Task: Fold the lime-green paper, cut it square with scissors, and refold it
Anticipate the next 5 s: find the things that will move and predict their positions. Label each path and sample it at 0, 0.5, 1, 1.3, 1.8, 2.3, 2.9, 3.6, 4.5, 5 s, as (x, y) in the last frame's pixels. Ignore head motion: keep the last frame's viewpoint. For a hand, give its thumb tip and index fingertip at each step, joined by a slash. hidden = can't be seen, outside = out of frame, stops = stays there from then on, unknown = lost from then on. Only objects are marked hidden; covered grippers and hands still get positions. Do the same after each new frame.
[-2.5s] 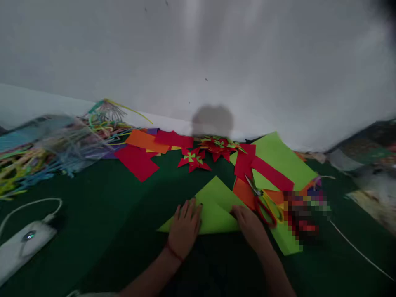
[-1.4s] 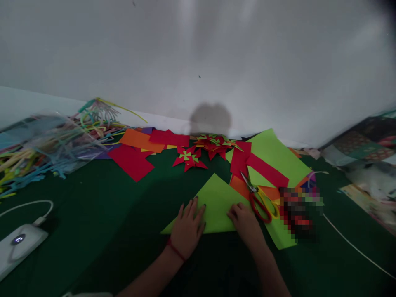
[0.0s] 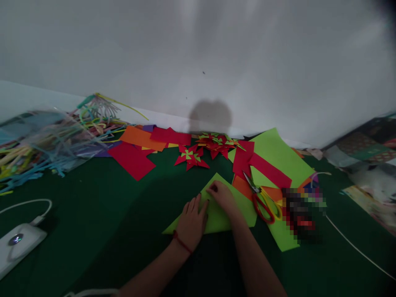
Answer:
left hand: (205, 214)/(208, 201) (205, 213)/(207, 201) (204, 213)/(206, 200) (204, 213)/(206, 200) (205, 212)/(207, 199) (209, 218)/(207, 200) (195, 225)/(200, 209) (192, 220)/(197, 205) (193, 221)/(190, 203) (169, 206)/(169, 211)

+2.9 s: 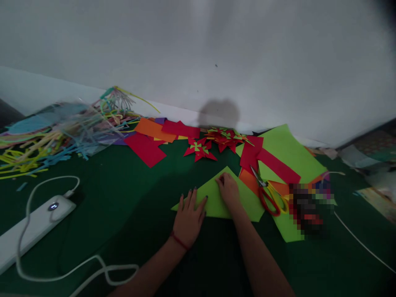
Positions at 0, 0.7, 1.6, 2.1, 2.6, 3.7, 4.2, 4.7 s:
left hand: (202, 210)/(207, 196) (200, 205)/(205, 193) (200, 207)/(198, 190) (179, 191)/(178, 196) (178, 193)/(177, 194) (208, 208)/(208, 191) (201, 209)/(205, 195) (198, 208)/(191, 192)

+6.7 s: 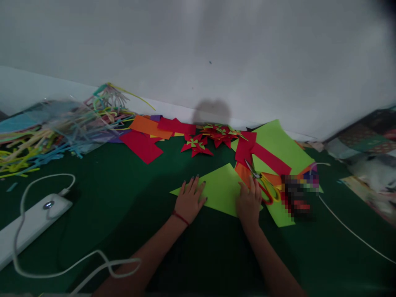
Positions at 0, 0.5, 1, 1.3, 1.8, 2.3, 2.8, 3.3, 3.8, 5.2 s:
lime-green folded paper sheet: (221, 191) (222, 192) (223, 193) (220, 191) (218, 212) (214, 204) (217, 201) (210, 202) (209, 205) (210, 191)
left hand: (206, 198)/(205, 182) (195, 195)/(192, 180) (192, 193)/(194, 181) (215, 210)/(219, 205) (198, 193)/(202, 195) (195, 182)/(202, 181) (183, 191)/(196, 182) (184, 198)/(196, 195) (181, 204)/(190, 204) (177, 203)/(181, 202)
right hand: (242, 193)/(239, 183) (250, 197)/(243, 186) (244, 192)/(244, 185) (244, 192)/(244, 185) (243, 180)/(240, 176) (228, 183)/(229, 187) (233, 183)/(230, 185) (240, 192)/(227, 186) (238, 201)/(224, 196) (232, 205)/(230, 204)

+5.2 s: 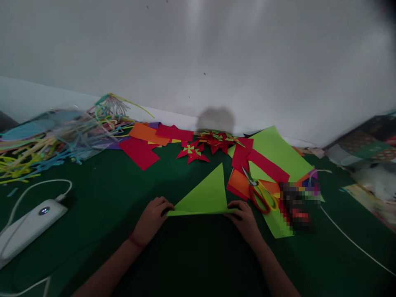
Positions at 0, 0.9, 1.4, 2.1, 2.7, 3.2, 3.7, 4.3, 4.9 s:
left hand: (170, 210)/(174, 209) (194, 211)/(202, 199) (203, 206)/(208, 193) (203, 207)/(207, 194) (203, 207)/(206, 194) (177, 196)/(178, 182) (204, 203)/(204, 188) (205, 205)/(204, 189) (193, 202)/(191, 186)
right hand: (227, 214)/(225, 212) (224, 206)/(226, 210) (224, 205)/(227, 210) (211, 201)/(213, 188) (201, 197)/(205, 182) (200, 198)/(206, 182) unknown

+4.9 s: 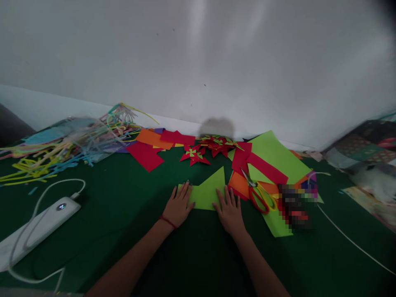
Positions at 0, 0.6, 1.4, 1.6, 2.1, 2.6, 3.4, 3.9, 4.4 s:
lime-green folded paper sheet: (205, 195) (206, 195) (206, 189) (206, 185) (218, 189) (225, 182) (214, 176) (211, 170) (213, 169)
right hand: (214, 204)/(218, 189) (226, 207)/(222, 195) (232, 202)/(229, 193) (235, 198)/(232, 193) (218, 197)/(218, 193) (223, 191)/(223, 189) (216, 186)/(215, 184) (223, 180)/(217, 188) (227, 181)/(225, 188)

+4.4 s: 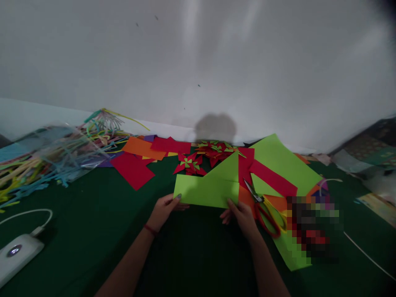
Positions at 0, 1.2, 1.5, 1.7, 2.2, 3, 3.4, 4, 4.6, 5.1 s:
lime-green folded paper sheet: (212, 186) (214, 207) (213, 209) (213, 215) (211, 218) (209, 203) (211, 199) (215, 198) (207, 210) (206, 209)
left hand: (183, 196)/(186, 196) (186, 210)/(187, 208) (185, 212)/(186, 209) (186, 214)/(187, 211) (186, 214)/(187, 211) (199, 212)/(198, 203) (206, 213)/(203, 206) (185, 205)/(188, 205) (210, 218)/(208, 201) (207, 219)/(205, 200)
right hand: (229, 201)/(228, 208) (230, 210)/(226, 208) (231, 212)/(225, 206) (232, 210)/(227, 206) (230, 212)/(225, 208) (233, 204)/(227, 200) (214, 218)/(212, 229) (230, 215)/(225, 218) (229, 214)/(234, 203) (202, 200)/(203, 187)

